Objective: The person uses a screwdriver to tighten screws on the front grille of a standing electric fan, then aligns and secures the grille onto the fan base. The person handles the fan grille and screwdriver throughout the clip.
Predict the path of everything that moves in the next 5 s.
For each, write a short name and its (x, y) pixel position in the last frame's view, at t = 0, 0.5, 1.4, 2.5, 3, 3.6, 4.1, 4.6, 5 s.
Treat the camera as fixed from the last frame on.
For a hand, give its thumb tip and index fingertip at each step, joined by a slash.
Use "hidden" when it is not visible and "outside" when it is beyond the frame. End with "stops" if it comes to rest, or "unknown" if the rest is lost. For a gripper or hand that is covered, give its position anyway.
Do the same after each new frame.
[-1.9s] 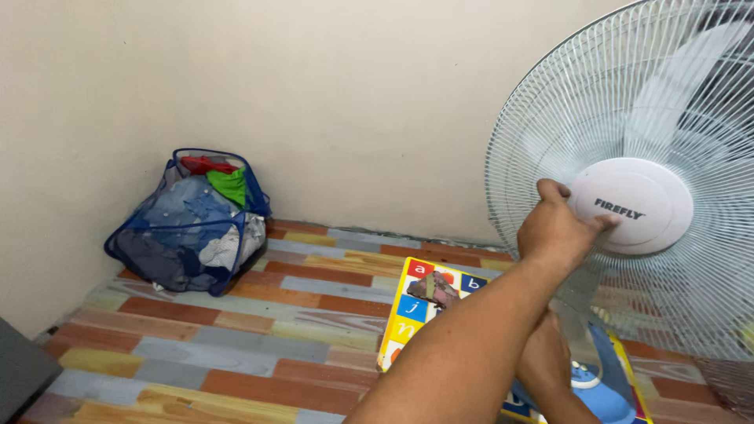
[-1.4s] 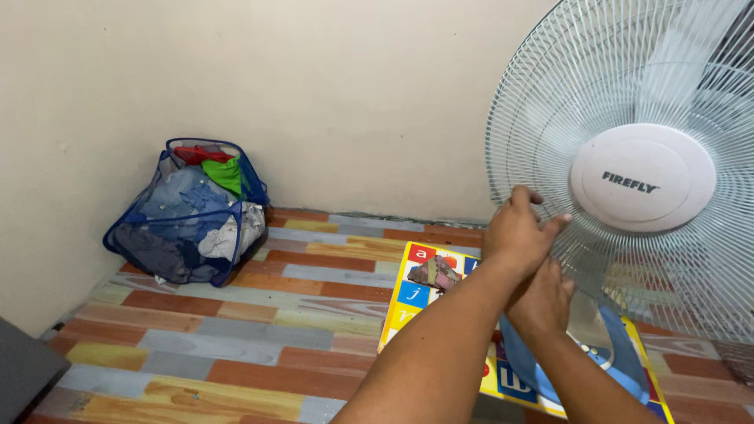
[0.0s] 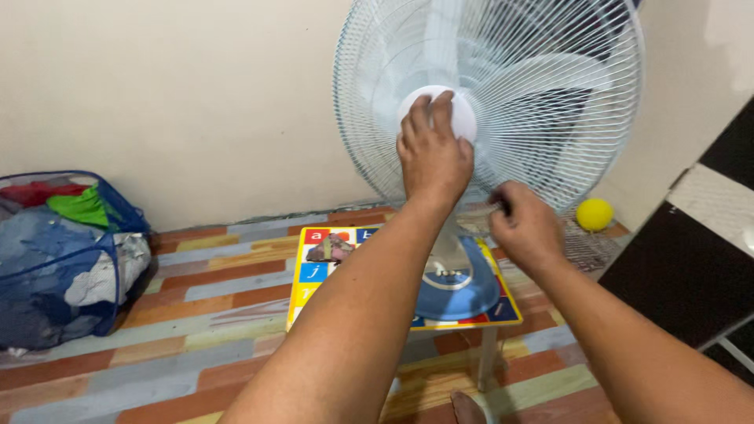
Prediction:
white and blue electric fan: (441, 122) (439, 134) (440, 105) (448, 117) (459, 129) (449, 130) (458, 138) (475, 146) (471, 135)
black screwdriver: (500, 205) (564, 240) (557, 216) (624, 16) outside outside outside outside outside
left hand: (466, 140)/(450, 90) (536, 131)/(595, 64) (540, 107)/outside (515, 98)/outside outside (337, 68)/(336, 90) (326, 137)/(348, 155) (347, 188)/(359, 182) (347, 176)/(353, 172)
right hand: (497, 212)/(498, 199) (550, 249)/(546, 233) (539, 222)/(538, 213) (621, 24)/outside (645, 20)/outside outside outside outside outside

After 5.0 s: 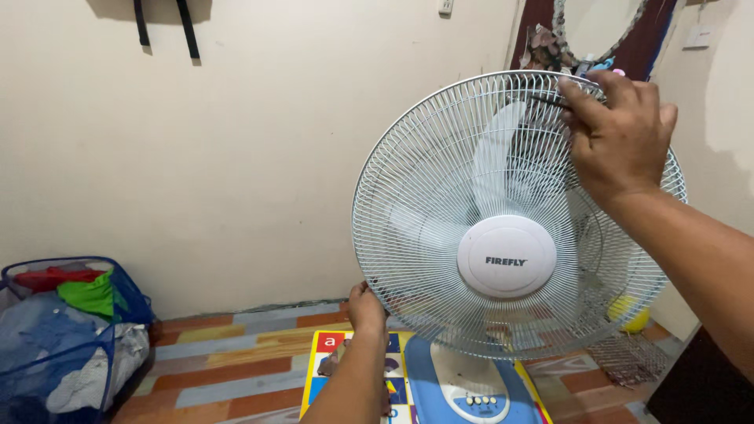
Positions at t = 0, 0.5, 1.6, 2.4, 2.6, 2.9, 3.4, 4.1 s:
white and blue electric fan: (507, 257) (494, 257) (504, 260) (505, 260) (507, 260) (511, 262) (518, 264) (520, 270)
black screwdriver: (558, 105) (501, 154) (562, 122) (561, 152) (586, 157) (586, 163) (597, 170) (599, 176)
left hand: (371, 282)/(377, 277) (371, 201)/(355, 211) (467, 175)/(401, 117) (463, 174)/(396, 114) (461, 177)/(399, 116) (463, 180)/(401, 120) (471, 180)/(410, 121) (475, 184)/(412, 123)
right hand: (568, 118)/(564, 100) (507, 161)/(499, 137) (530, 143)/(584, 76) (541, 152)/(579, 93) (551, 159)/(610, 101) (558, 167)/(619, 112) (562, 166)/(630, 111) (568, 172)/(635, 118)

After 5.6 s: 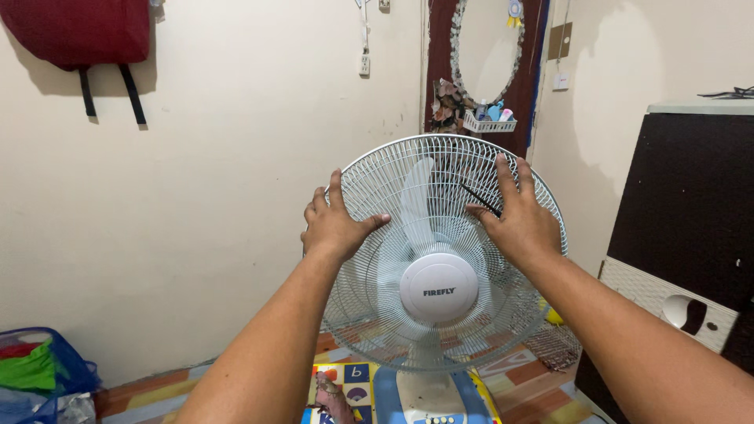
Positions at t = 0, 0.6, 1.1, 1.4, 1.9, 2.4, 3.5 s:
white and blue electric fan: (438, 290) (436, 285) (426, 290) (417, 289) (446, 289) (459, 285) (474, 272)
black screwdriver: (489, 206) (487, 199) (440, 222) (444, 244) (402, 298) (366, 345) (350, 352)
left hand: (391, 220)/(334, 173) (388, 218)/(330, 170) (386, 242)/(339, 206) (332, 257)/(292, 248) (313, 313)/(326, 302) (326, 325)/(334, 317) (349, 340)/(354, 332)
right hand: (466, 205)/(505, 154) (471, 206)/(505, 150) (450, 223)/(433, 187) (443, 247)/(429, 212) (426, 273)/(412, 244) (364, 353)/(359, 335) (343, 367)/(344, 347)

